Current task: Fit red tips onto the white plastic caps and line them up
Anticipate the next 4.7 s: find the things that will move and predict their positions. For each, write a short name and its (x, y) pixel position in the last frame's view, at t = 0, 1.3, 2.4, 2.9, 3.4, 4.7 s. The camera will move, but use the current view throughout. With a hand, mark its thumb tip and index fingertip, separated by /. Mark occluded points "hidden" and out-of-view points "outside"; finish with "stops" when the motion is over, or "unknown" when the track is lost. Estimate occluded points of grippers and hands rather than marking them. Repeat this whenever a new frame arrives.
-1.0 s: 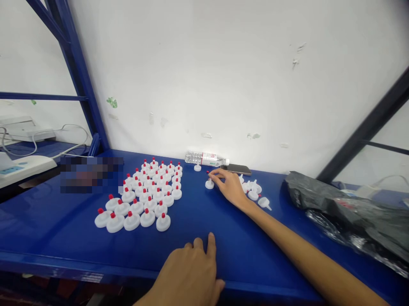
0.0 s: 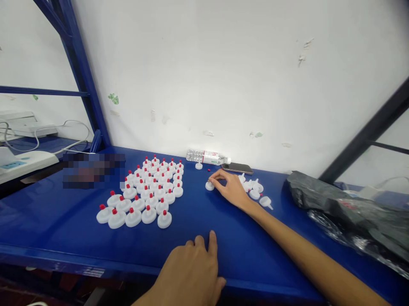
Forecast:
white plastic cap: (210, 185) hidden (116, 243) (91, 230) stops
small red tip: (210, 179) hidden hidden hidden (89, 223) (89, 223)
right hand: (211, 179)/(210, 181) (209, 231)/(206, 230) (211, 218)/(201, 213) (207, 219)/(198, 220) (188, 191)/(182, 185) (184, 158)/(184, 159)

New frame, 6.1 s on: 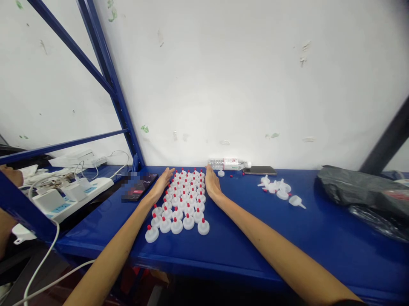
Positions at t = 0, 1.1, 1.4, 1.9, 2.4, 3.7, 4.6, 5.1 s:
white cap with red tip: hidden hidden hidden hidden hidden (202, 178) (214, 203) (214, 202)
left hand: (168, 168)/(175, 169) (172, 193)/(174, 179) (173, 195)/(174, 180) (162, 197)/(158, 195) (160, 209)/(160, 204) (167, 207)/(162, 203) (166, 208)/(166, 206) (171, 208)/(170, 209)
right hand: (209, 165)/(202, 165) (204, 170)/(198, 175) (204, 170)/(198, 175) (205, 170)/(198, 175) (205, 170)/(197, 175) (199, 173)/(205, 188) (209, 180)/(213, 201) (210, 180)/(211, 197)

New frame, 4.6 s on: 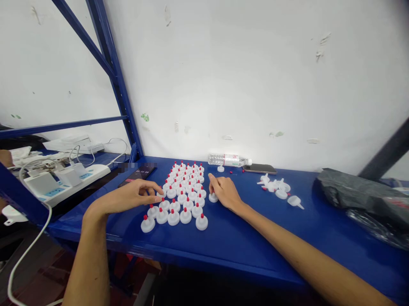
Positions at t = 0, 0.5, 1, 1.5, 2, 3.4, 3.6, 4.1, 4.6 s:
white plastic cap: (148, 225) (148, 225) (148, 225) (148, 225) (148, 225) (149, 224) (151, 220) (153, 216) hidden
white cap with red tip: (213, 197) (214, 196) (222, 205) stops
left hand: (164, 199)/(164, 197) (170, 200)/(168, 201) (174, 194)/(173, 192) (180, 204)/(178, 204) (180, 195)/(179, 197) (153, 221)/(152, 211) (157, 217)/(154, 210) (158, 209)/(158, 204) (174, 211)/(174, 201)
right hand: (209, 174)/(212, 195) (210, 174)/(210, 191) (211, 175)/(209, 191) (207, 179)/(205, 186) (196, 194)/(187, 193) (210, 189)/(204, 188) (213, 192)/(207, 191) (211, 195)/(206, 197) (200, 194)/(199, 194)

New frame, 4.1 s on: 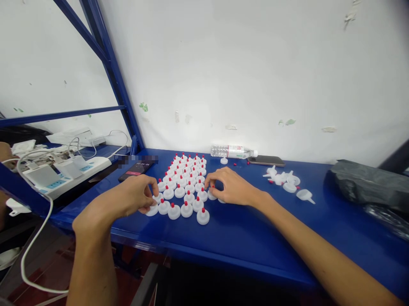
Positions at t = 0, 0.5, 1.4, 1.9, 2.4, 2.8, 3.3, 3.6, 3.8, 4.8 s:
white cap with red tip: (224, 198) (224, 198) (224, 198) (224, 198) (224, 198) (224, 198) (224, 198) (224, 198) (231, 200) (237, 202)
white cap with red tip: (212, 195) hidden hidden hidden (208, 192) (209, 192) (209, 192) (210, 192) (213, 196) (222, 202)
left hand: (156, 203)/(156, 198) (173, 205)/(173, 195) (189, 199)/(183, 205) (191, 201)/(187, 202) (191, 196)/(187, 202) (186, 192)/(183, 198) (197, 185)/(195, 181) (198, 191)/(200, 194) (201, 195)/(203, 201) (161, 203)/(147, 175)
right hand: (213, 189)/(207, 190) (200, 188)/(199, 187) (196, 194)/(192, 194) (199, 184)/(202, 195) (205, 181)/(210, 191) (207, 183)/(206, 189) (207, 193)/(207, 188) (208, 196)/(208, 189) (212, 201)/(211, 194) (209, 168)/(208, 177)

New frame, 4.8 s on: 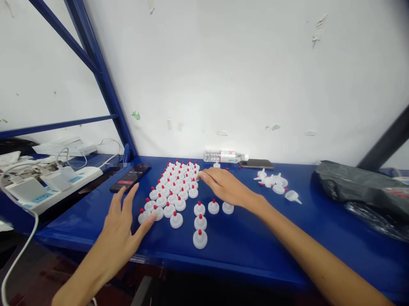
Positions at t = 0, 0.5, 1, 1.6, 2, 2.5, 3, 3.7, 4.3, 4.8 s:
group of red-tipped white caps: (173, 190) (179, 185) (183, 185) (182, 184) (179, 178) (184, 178) stops
small red tip: (227, 169) (227, 169) (227, 169) (227, 169) (227, 169) (224, 164) (222, 159) (213, 161) stops
left hand: (153, 212)/(139, 183) (171, 205)/(160, 176) (175, 208)/(165, 180) (198, 237)/(193, 199) (188, 204)/(185, 182) (183, 199)/(182, 180) (178, 198)/(177, 182) (165, 195)/(168, 187) (184, 182)/(187, 188) (187, 188)/(189, 190)
right hand: (200, 174)/(200, 183) (202, 173)/(201, 182) (205, 172)/(206, 173) (194, 242)/(195, 193) (184, 196)/(183, 178) (226, 165)/(226, 165) (224, 160)/(222, 163) (213, 161)/(211, 164) (212, 161)/(218, 166) (213, 160)/(217, 166)

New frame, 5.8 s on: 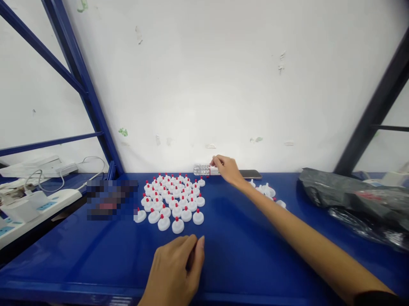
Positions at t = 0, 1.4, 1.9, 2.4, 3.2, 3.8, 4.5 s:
white plastic cap: hidden (258, 180) (258, 182) (260, 181) (253, 188) (253, 190) (224, 194)
small red tip: hidden hidden hidden hidden (240, 189) (245, 189) (224, 188)
right hand: (215, 158)/(211, 168) (257, 181)/(258, 176) (255, 185)/(255, 180) (256, 184)/(256, 178) (250, 193)/(249, 185) (250, 195)/(249, 187) (259, 181)/(255, 182)

